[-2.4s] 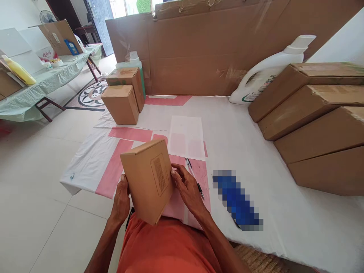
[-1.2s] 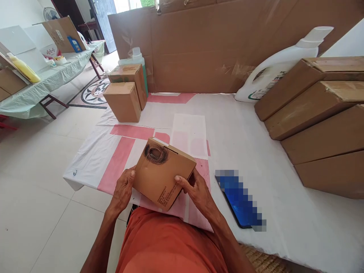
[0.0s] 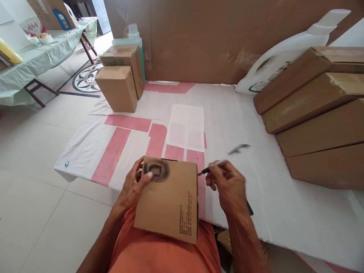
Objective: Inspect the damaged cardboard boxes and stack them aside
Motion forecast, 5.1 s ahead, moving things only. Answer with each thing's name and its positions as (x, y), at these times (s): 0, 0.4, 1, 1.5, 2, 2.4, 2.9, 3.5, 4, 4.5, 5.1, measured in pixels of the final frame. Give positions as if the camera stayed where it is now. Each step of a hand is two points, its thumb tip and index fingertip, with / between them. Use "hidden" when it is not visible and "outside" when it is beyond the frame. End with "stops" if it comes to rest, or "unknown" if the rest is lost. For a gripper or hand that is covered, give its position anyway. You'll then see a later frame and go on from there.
flat cardboard box with printed text and circled hole: (168, 199) (180, 207) (178, 213) (178, 212) (181, 209) (180, 207) (178, 206) (162, 193) (166, 195) (159, 190) (181, 195)
clear pen with black grip: (223, 161) (279, 208) (228, 200) (223, 200) (251, 191) (240, 183) (228, 184) (213, 165) (185, 151) stops
smartphone: (249, 209) (249, 209) (249, 209) (249, 209) (249, 209) (249, 209) (249, 209) (249, 209) (249, 209) (249, 209) (234, 199)
left hand: (151, 170)/(148, 158) (164, 179)/(156, 159) (171, 190)/(163, 159) (168, 189)/(161, 159) (166, 188)/(159, 160) (166, 185)/(158, 159) (165, 184)/(158, 160) (146, 174)/(140, 156) (152, 173)/(146, 155) (144, 169)/(140, 153) (165, 176)/(157, 155)
right hand: (207, 162)/(211, 169) (228, 182)/(224, 175) (192, 183)/(188, 179) (190, 188)/(185, 192) (210, 175)/(208, 178) (197, 169)/(195, 170) (193, 170)/(190, 170) (201, 166)/(204, 169) (192, 170)/(190, 169) (269, 191)/(265, 195) (225, 195)/(227, 195)

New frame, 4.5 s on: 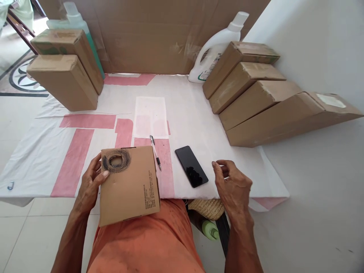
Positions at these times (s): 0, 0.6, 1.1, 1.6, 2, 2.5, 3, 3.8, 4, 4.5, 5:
flat cardboard box with printed text and circled hole: (129, 184) (153, 184) (148, 186) (141, 189) (135, 191) (139, 190) (151, 183) (151, 182) (152, 182) (152, 178) (131, 178)
smartphone: (191, 166) (191, 173) (171, 187) (130, 186) (138, 185) (147, 176) (181, 167) (191, 165) (191, 165) (192, 160) (192, 160)
left hand: (109, 168)/(105, 153) (130, 170)/(124, 151) (132, 170)/(127, 152) unknown
right hand: (214, 160)/(213, 164) (187, 172)/(190, 172) (185, 182)/(162, 191) (144, 171)/(135, 178) (152, 172)/(139, 176) (162, 164)/(140, 170) (193, 156)/(171, 160) (198, 161)/(200, 173) (197, 163)/(196, 169) (174, 169)/(177, 160) (140, 207)/(147, 159)

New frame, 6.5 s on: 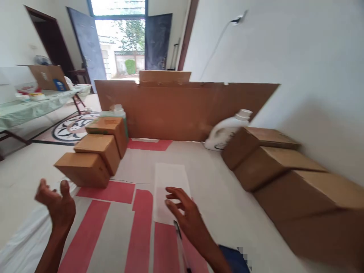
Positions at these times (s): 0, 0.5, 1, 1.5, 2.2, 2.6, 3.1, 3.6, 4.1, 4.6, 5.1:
clear pen with black grip: (182, 246) (182, 246) (182, 246) (182, 246) (182, 246) (182, 246) (182, 246) (182, 246) (182, 246) (182, 246) (178, 232)
tall taped cardboard box with white label: (330, 239) (332, 237) (334, 236) (133, 219) (134, 217) (149, 229) (143, 187) outside outside outside outside
left hand: (68, 180)/(44, 180) (242, 197)/(219, 174) (304, 216)/(295, 210) (114, 243)/(123, 222) (109, 243)/(111, 222) (116, 262)/(119, 218) (127, 200)/(123, 186) (130, 222)/(132, 207) (137, 237)/(135, 214) (146, 248)/(145, 229) outside/(165, 233)

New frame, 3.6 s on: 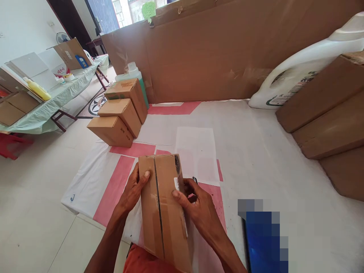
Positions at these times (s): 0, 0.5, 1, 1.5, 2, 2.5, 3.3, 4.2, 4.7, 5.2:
clear pen with black grip: (195, 181) (195, 181) (195, 181) (198, 186) (263, 231) (245, 241) (213, 184) (204, 183) stops
smartphone: (263, 241) (263, 241) (263, 241) (263, 241) (263, 241) (263, 241) (263, 241) (264, 249) (222, 259) (190, 247)
tall taped cardboard box with white label: (164, 211) (185, 245) (204, 249) (201, 229) (174, 223) (167, 224) (200, 234) (219, 254) (180, 252) (159, 248)
left hand: (148, 169)/(151, 161) (154, 181)/(155, 167) (160, 188)/(162, 177) (187, 218)/(181, 181) (189, 231)/(183, 181) (188, 231)/(182, 182) (173, 216)/(171, 179) (186, 219)/(182, 179) (193, 226)/(188, 182) (186, 216)/(183, 181)
right hand: (172, 190)/(174, 188) (177, 183)/(175, 173) (165, 191)/(172, 181) (204, 212)/(207, 217) (233, 213)/(234, 210) (201, 221)/(196, 216) (208, 195)/(211, 198) (249, 242)/(255, 243) (251, 251)/(197, 244) (206, 232)/(186, 232)

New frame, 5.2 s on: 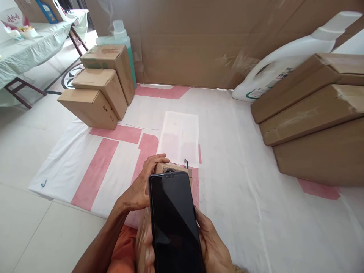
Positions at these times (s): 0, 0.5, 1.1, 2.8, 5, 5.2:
smartphone: (175, 224) (182, 225) (225, 199) (228, 198) stops
tall taped cardboard box with white label: (146, 231) (149, 226) (154, 219) (130, 155) hidden (83, 123)
plain cardboard box with torn, blackened corner: (324, 155) (324, 155) (324, 155) (324, 155) outside outside
left hand: (169, 194)/(168, 162) (168, 197)/(166, 161) (154, 189)/(153, 158) (116, 189)/(118, 171) (290, 123)/(280, 124) (260, 120)/(262, 123)
right hand: (188, 207)/(169, 208) (201, 202)/(158, 223) (234, 186)/(222, 201) (138, 172)/(134, 164) outside/(348, 163) (357, 169)/(318, 146)

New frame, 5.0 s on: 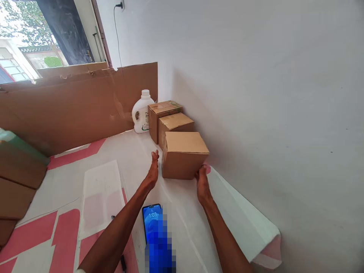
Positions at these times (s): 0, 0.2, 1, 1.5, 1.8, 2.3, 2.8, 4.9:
clear pen with black grip: (121, 254) (121, 254) (121, 254) (121, 254) (121, 254) (121, 254) (121, 254) outside
plain cardboard box with torn, blackened corner: (184, 155) (160, 155) (37, 248) outside outside hidden outside outside
left hand: (152, 151)/(159, 149) (132, 160)/(146, 155) unknown
right hand: (206, 164)/(193, 157) (179, 168)/(172, 157) (70, 245)/(80, 226) (73, 239)/(80, 220) outside outside outside/(21, 248) outside

